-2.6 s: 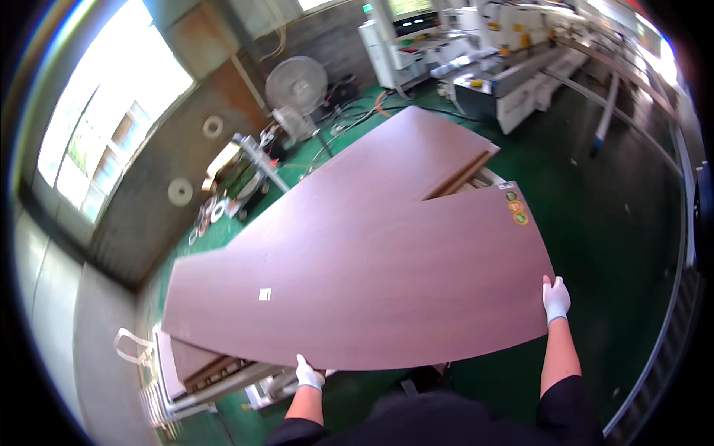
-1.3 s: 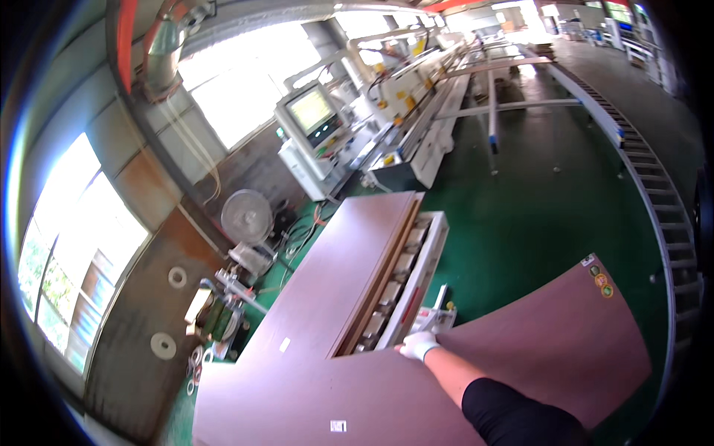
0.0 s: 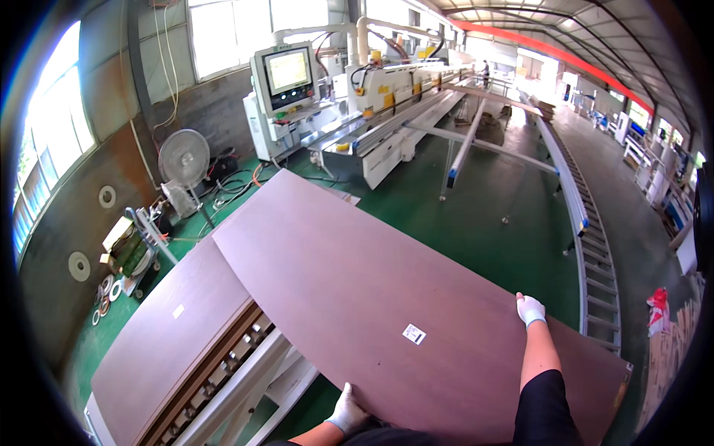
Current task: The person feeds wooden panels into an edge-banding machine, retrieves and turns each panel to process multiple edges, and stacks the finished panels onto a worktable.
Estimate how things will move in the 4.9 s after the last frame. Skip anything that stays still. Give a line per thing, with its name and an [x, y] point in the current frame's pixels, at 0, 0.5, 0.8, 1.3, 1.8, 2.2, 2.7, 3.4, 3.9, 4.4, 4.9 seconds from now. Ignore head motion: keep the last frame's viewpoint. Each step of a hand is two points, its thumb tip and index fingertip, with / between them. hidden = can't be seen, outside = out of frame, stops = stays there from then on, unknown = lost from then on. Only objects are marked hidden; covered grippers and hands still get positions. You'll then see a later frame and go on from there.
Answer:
brown wooden panel with round stickers: [396, 318] [432, 259] [452, 237] [455, 205] [436, 190] [438, 187] [454, 184] [426, 173] [422, 172] [419, 193] [391, 143]
left hand: [346, 383]/[367, 382] [345, 296]/[356, 295] [360, 269]/[369, 269] [390, 236]/[397, 238] [398, 222]/[402, 226] [401, 221]/[406, 226] [392, 215]/[392, 223] [409, 199]/[413, 203] [374, 182]/[373, 192] [379, 184]/[374, 194] [325, 163]/[322, 155]
right hand: [520, 293]/[523, 304] [532, 231]/[536, 242] [526, 212]/[529, 223] [527, 185]/[531, 194] [518, 182]/[522, 189] [514, 184]/[518, 191] [509, 178]/[513, 184] [499, 204]/[505, 197] [501, 193]/[504, 185] [502, 188]/[507, 183] [485, 211]/[496, 210]

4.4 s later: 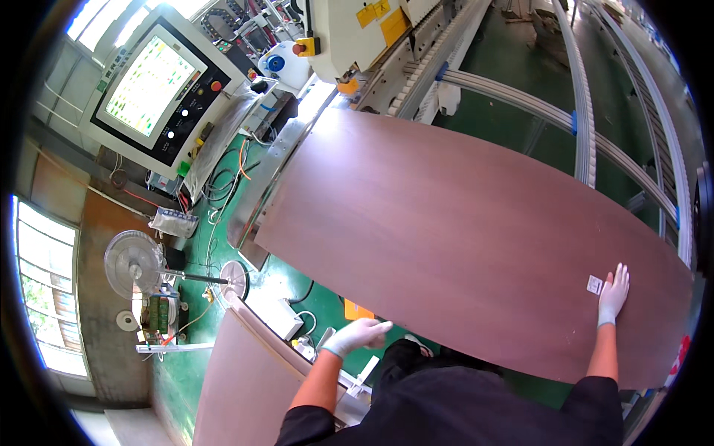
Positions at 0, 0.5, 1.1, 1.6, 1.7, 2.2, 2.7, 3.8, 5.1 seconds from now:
brown wooden panel with round stickers: [474, 240] [411, 213] [366, 196] [359, 175] [361, 170] [398, 134] [480, 146] [523, 73] hidden
left hand: [391, 323]/[382, 341] [285, 248]/[276, 228] [275, 238]/[270, 219] [274, 234]/[270, 216] [275, 229]/[271, 211] [299, 185]/[295, 167] [301, 166]/[295, 155] [340, 338]/[340, 339] [515, 429]/[515, 424]
right hand: [611, 275]/[621, 264] [566, 359]/[581, 359] [547, 364]/[537, 351] [544, 370]/[535, 357] [546, 367]/[537, 352] [564, 303]/[553, 291] [569, 221]/[562, 211] [449, 254]/[457, 257] [283, 342]/[287, 340]

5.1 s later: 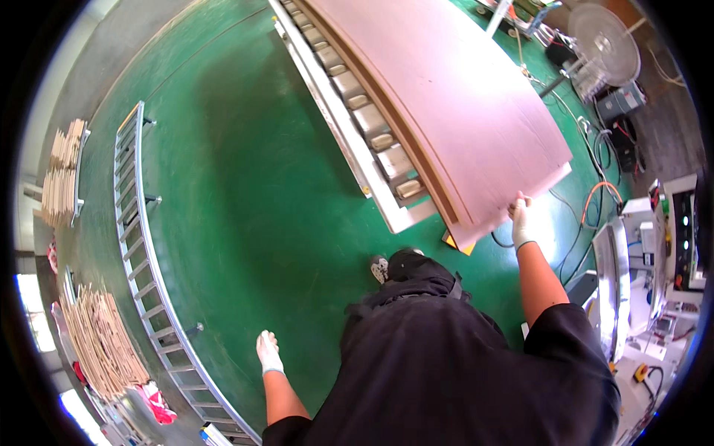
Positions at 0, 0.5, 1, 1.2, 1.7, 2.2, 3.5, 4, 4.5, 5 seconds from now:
brown wooden panel with white label: [446, 78] [414, 61] [381, 28] [371, 31] [347, 45] [342, 53] [291, 54] [265, 107] [195, 167] [263, 326]
left hand: [263, 333]/[269, 333] [288, 307]/[291, 310] [204, 204]/[206, 204] [220, 162]/[223, 162] [244, 96]/[250, 106] [271, 55]/[277, 63] [238, 45]/[243, 61] [282, 39]/[287, 55] unknown
right hand: [518, 193]/[515, 196] [528, 215]/[527, 225] [491, 248]/[490, 253] [457, 261]/[459, 264] [335, 289]/[338, 292] [407, 102]/[424, 102] [285, 137]/[280, 152] [210, 232]/[213, 245] [181, 347]/[186, 342] [223, 432]/[221, 420]

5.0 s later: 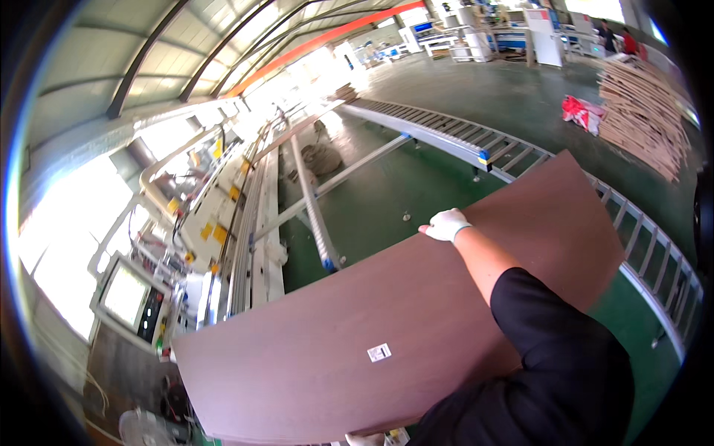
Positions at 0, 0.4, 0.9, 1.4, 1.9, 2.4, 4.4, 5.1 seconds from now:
brown wooden panel with white label: [379, 334] [341, 285] [330, 271] [332, 238] [311, 245] [295, 277] [240, 298] [245, 300]
left hand: [346, 429]/[353, 417] [345, 393]/[350, 382] [345, 381]/[350, 370] [339, 364]/[347, 360] [339, 344]/[347, 342] [343, 332]/[357, 331] [223, 348]/[216, 343] [216, 348]/[212, 345]
right hand: [422, 229]/[438, 231] [402, 195]/[417, 199] [388, 197]/[400, 198] [383, 198]/[393, 198] [387, 204]/[387, 198] [386, 234]/[379, 222] [366, 274]/[369, 280] [346, 283]/[350, 289]

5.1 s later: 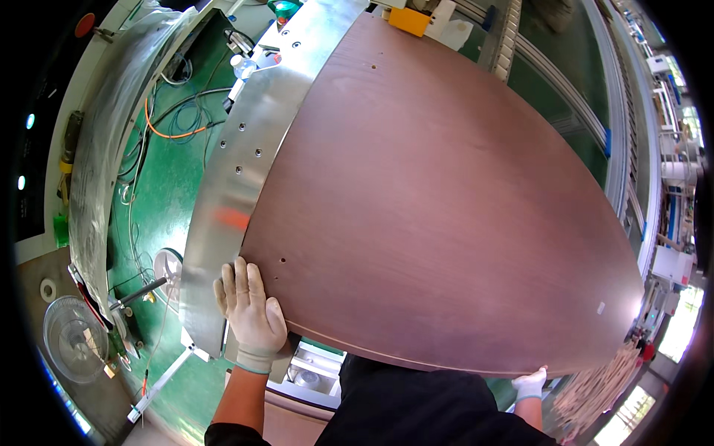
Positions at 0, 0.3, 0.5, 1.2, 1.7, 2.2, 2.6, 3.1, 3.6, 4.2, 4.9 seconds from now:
brown wooden panel with white label: [446, 217] [454, 197] [469, 177] [524, 115] [627, 31] stops
brown wooden panel with white label: [290, 426] [290, 426] [290, 426] [290, 426] [290, 426] [290, 426] [290, 426] [290, 426] outside [258, 429] [276, 432]
left hand: [271, 299]/[251, 265] [281, 267]/[261, 231] [295, 227]/[276, 189] [323, 169]/[292, 132] [317, 154]/[295, 132] [339, 354]/[316, 349] [448, 367]/[448, 365] [437, 371]/[433, 364] [500, 360]/[501, 353] [462, 412]/[464, 406] outside
right hand: [543, 365]/[533, 351] [553, 348]/[543, 334] [563, 330]/[552, 317] [592, 240]/[584, 231] [399, 259]/[385, 233] [378, 276]/[387, 258] [369, 259]/[375, 242] [359, 359]/[352, 358] [308, 369]/[291, 358] [322, 331]/[311, 315] [428, 389]/[429, 381]

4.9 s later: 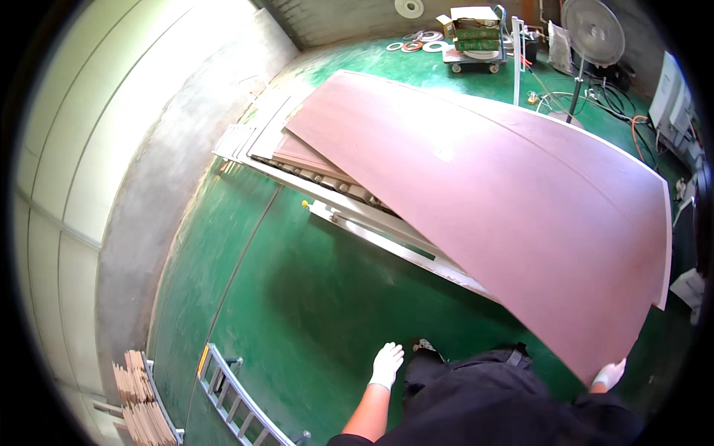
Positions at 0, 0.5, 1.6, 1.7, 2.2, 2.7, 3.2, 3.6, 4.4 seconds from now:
brown wooden panel with white label: [480, 195] [458, 221] [395, 239] [393, 245] [387, 285] [378, 385] outside outside hidden
left hand: [388, 345]/[394, 344] [399, 255]/[409, 260] [309, 226]/[327, 241] [308, 224]/[320, 245] [334, 228]/[345, 244] [410, 294]/[416, 310] [485, 348]/[481, 360] [547, 377]/[538, 385] [594, 359]/[592, 367]
right hand: [616, 365]/[625, 359] [578, 366]/[589, 370] [487, 276]/[489, 291] [472, 289]/[470, 305] [438, 358]/[428, 367] outside outside unknown

